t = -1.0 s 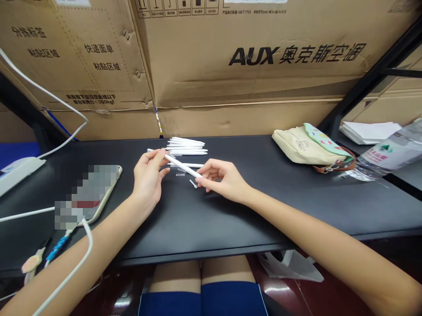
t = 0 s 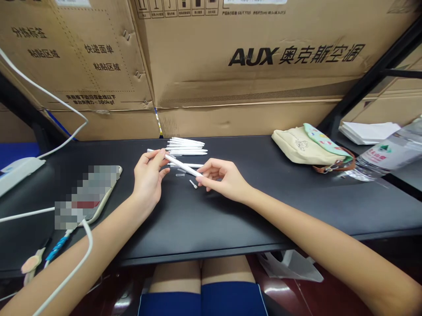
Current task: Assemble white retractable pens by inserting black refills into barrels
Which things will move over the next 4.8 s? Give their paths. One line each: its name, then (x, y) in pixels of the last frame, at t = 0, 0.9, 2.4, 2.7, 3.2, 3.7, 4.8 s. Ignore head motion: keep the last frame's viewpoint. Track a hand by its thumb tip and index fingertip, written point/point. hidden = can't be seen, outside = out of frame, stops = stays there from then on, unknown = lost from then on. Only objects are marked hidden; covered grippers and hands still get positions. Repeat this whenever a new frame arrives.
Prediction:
white retractable pen: (181, 164) (179, 167) (182, 163) (182, 163) (180, 169) (179, 162) (188, 149)
left hand: (168, 150)/(162, 154) (182, 155)/(174, 159) (178, 153)/(180, 161) (180, 154)/(181, 162) (191, 160)/(187, 168) (190, 157)/(190, 161) (178, 151)/(173, 149)
right hand: (197, 182)/(199, 177) (196, 182)/(198, 178) (201, 170)/(204, 169) (200, 174)/(203, 172) (196, 187)/(196, 185) (202, 169)/(205, 166) (216, 147)/(216, 149)

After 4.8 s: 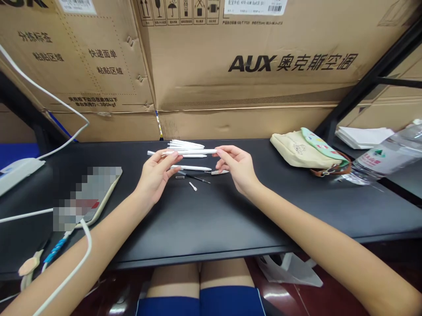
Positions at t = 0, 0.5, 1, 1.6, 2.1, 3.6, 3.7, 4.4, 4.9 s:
white retractable pen: (189, 152) (178, 150) (181, 159) stops
small white plunger: (193, 186) (193, 186) (193, 186) (193, 186) (192, 187) (199, 171) stops
small clear plastic cap: (180, 176) (180, 176) (180, 176) (181, 177) (183, 177) (193, 174) (193, 174) (192, 169) (193, 170)
left hand: (179, 153)/(174, 152) (168, 152)/(162, 149) (173, 163)/(175, 161) (186, 182)/(183, 181) (184, 179)/(181, 181) (198, 175)/(192, 174) (197, 175)/(192, 173) (192, 169)/(188, 168) (195, 171)/(189, 169)
right hand: (217, 150)/(217, 151) (224, 146)/(223, 148) (223, 147)/(223, 149) (196, 186)/(200, 182) (197, 187)/(196, 190) (201, 168)/(203, 172) stops

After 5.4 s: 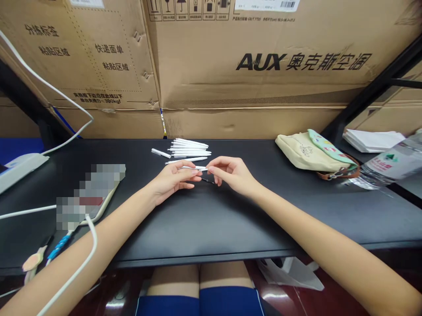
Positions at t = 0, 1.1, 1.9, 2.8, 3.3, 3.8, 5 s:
small white plunger: (204, 169) (203, 174) hidden hidden (211, 171) (223, 158) (215, 162)
small clear plastic cap: (198, 169) hidden hidden (222, 202) (222, 202) hidden (207, 168)
left hand: (201, 172)/(195, 169) (207, 181)/(201, 177) (211, 195)/(203, 190) (212, 184)/(202, 186) (205, 180)/(202, 181) (223, 202)/(222, 212) (209, 168)/(203, 167)
right hand: (208, 169)/(208, 172) (204, 177)/(203, 178) (201, 189)/(202, 189) (202, 182)/(203, 183) (208, 166)/(211, 168) (220, 152)/(221, 155) (218, 156)/(220, 159)

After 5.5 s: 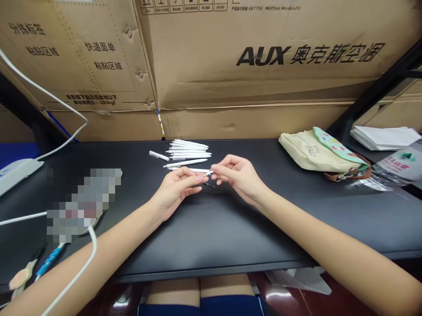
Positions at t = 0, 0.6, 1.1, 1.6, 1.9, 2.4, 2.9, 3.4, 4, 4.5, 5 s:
white pen barrel: (159, 155) (159, 155) (159, 155) (186, 173) (211, 191) (211, 195) (204, 194) (197, 183) (185, 172) (196, 167) (198, 175)
small white plunger: (210, 173) (204, 174) (218, 169) (220, 167) (222, 164) (217, 173) hidden hidden hidden hidden hidden
small clear plastic cap: (206, 176) (204, 178) (220, 175) (220, 172) (222, 169) hidden hidden hidden hidden hidden hidden
black pen refill: (207, 184) (207, 184) (207, 184) (207, 184) (207, 184) (207, 184) (207, 184) (207, 184) (203, 177) (219, 157) (221, 160)
left hand: (206, 178)/(194, 181) (209, 180)/(196, 184) (179, 159)/(175, 148) (162, 164)/(159, 170) (221, 176)/(219, 179) (220, 183)/(224, 182) (213, 172)/(215, 173) (199, 160)/(201, 164) (183, 151)/(185, 155) (202, 166)/(201, 169) (211, 175)/(209, 178)
right hand: (212, 169)/(218, 170) (204, 183)/(201, 172) (217, 163)/(215, 163) (220, 160)/(217, 160) (224, 156)/(224, 157) (216, 168)/(217, 167) (213, 175)/(205, 177) (220, 162)/(218, 163) (212, 174)/(212, 178) (231, 146)/(231, 149) (233, 145)/(234, 151)

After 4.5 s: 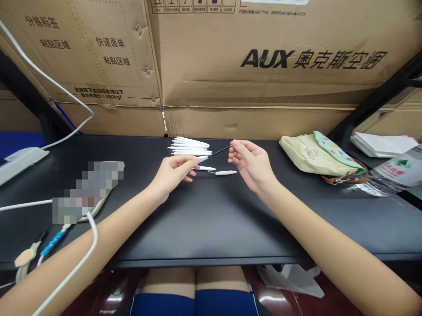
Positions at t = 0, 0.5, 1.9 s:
white pen barrel: (196, 161) (199, 169) (193, 185)
black pen refill: (220, 151) (221, 154) (213, 160)
left hand: (203, 160)/(201, 163) (211, 169)/(209, 173) (215, 171)/(209, 174)
right hand: (232, 142)/(232, 146) (233, 142)/(234, 148) (209, 167)/(210, 170)

